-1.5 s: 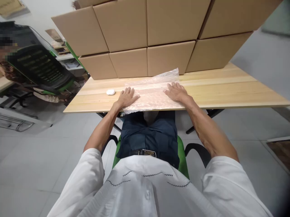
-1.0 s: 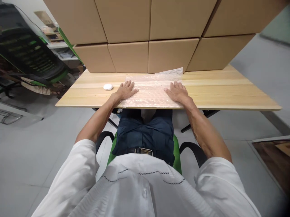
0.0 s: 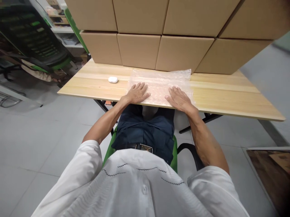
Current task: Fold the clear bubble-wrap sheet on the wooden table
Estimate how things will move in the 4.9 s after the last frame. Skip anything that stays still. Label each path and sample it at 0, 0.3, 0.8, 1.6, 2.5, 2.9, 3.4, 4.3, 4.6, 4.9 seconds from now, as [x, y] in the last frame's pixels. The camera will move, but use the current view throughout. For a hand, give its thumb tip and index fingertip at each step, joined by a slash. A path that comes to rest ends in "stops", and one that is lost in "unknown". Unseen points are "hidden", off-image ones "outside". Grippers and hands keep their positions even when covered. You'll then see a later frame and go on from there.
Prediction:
left hand: [148, 94]/[147, 86] [147, 93]/[147, 87] [146, 93]/[147, 86] [146, 93]/[147, 86] [147, 93]/[148, 86] [146, 92]/[147, 85] [146, 92]/[147, 85] [179, 108]/[175, 96] [167, 109]/[162, 92] [154, 107]/[154, 92]
right hand: [166, 96]/[169, 89] [168, 97]/[171, 89] [148, 103]/[148, 92] [152, 104]/[157, 94] [163, 102]/[170, 94] [166, 102]/[174, 94] [169, 101]/[177, 94] [172, 104]/[174, 96] stops

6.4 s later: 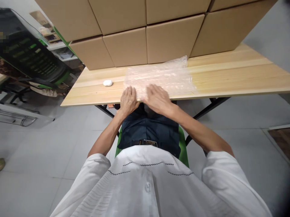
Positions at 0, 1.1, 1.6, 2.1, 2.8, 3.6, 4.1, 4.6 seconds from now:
left hand: [138, 101]/[134, 88] [136, 101]/[134, 88] [137, 101]/[135, 88] [136, 102]/[135, 87] [136, 102]/[136, 87] [149, 106]/[147, 88] [144, 102]/[141, 90] [134, 102]/[132, 91]
right hand: [141, 98]/[145, 86] [150, 88]/[155, 83] [160, 85]/[163, 83] [167, 83]/[169, 81] [178, 84]/[175, 83] [148, 95]/[148, 86] [155, 102]/[155, 88] [172, 101]/[175, 84]

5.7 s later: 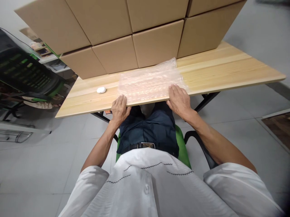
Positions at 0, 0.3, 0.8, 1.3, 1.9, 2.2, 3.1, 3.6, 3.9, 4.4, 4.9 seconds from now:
left hand: [129, 106]/[127, 96] [131, 106]/[127, 98] [138, 92]/[135, 83] [141, 95]/[139, 88] [136, 96]/[131, 89] [132, 97]/[126, 90] [124, 104]/[125, 100] [119, 95]/[118, 101] [125, 94]/[121, 91] [122, 90]/[123, 93] [124, 89]/[123, 92]
right hand: [169, 101]/[168, 86] [167, 100]/[168, 86] [147, 100]/[144, 90] [146, 98]/[148, 89] [161, 93]/[165, 86] [166, 93]/[170, 84] [180, 94]/[174, 93] [182, 87]/[183, 93] [180, 80]/[182, 86] [178, 80]/[179, 84] [174, 77]/[175, 80]

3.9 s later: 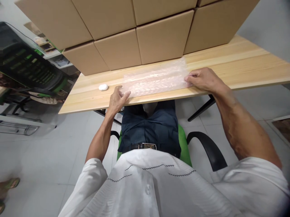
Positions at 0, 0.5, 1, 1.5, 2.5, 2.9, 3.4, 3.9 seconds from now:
left hand: [128, 92]/[124, 89] [125, 87]/[125, 91] [126, 86]/[126, 90] [126, 87]/[126, 89] stops
right hand: [186, 78]/[188, 84] [183, 78]/[184, 82] [179, 75]/[180, 78] [180, 75]/[181, 78] [182, 76]/[183, 80] stops

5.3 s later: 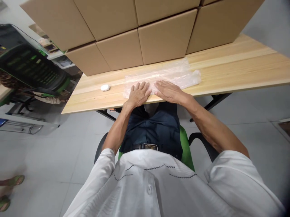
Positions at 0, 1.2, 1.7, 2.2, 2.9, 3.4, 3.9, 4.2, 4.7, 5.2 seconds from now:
clear pinkish bubble-wrap sheet: [159, 81] [157, 81] [156, 84] [156, 83] [155, 85] [154, 85] [155, 85] [155, 84] [154, 84] [157, 84]
left hand: [148, 91]/[148, 83] [133, 77]/[132, 73] [133, 78]/[134, 72] [131, 76]/[135, 75] [130, 79]/[133, 77] [133, 83]/[135, 85] [130, 86]/[133, 88] [130, 86]/[131, 90] [128, 88]/[129, 90] [144, 86]/[144, 78]
right hand: [154, 92]/[153, 84] [173, 68]/[175, 72] [169, 70]/[169, 70] [167, 70]/[168, 69] [172, 66]/[171, 69] [175, 76]/[174, 79] [177, 77]/[174, 79] [178, 77]/[174, 79] [180, 77]/[178, 78] [180, 76]/[175, 78]

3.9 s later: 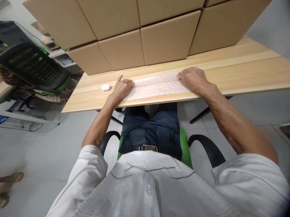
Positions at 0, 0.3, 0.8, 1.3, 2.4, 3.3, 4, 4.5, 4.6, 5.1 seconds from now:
left hand: [131, 86]/[134, 88] [131, 86]/[133, 90] [129, 89]/[130, 90] [145, 87]/[146, 78] [144, 87]/[145, 84] [143, 88]/[143, 82] [138, 88]/[135, 82] [164, 87]/[162, 78] [163, 88]/[162, 80] [153, 90]/[149, 82]
right hand: [180, 79]/[176, 80] [181, 79]/[176, 80] [183, 78]/[180, 79] [182, 78]/[177, 79] [158, 79]/[157, 76] [156, 82]/[161, 75] [173, 80]/[179, 72] [174, 82]/[181, 73] stops

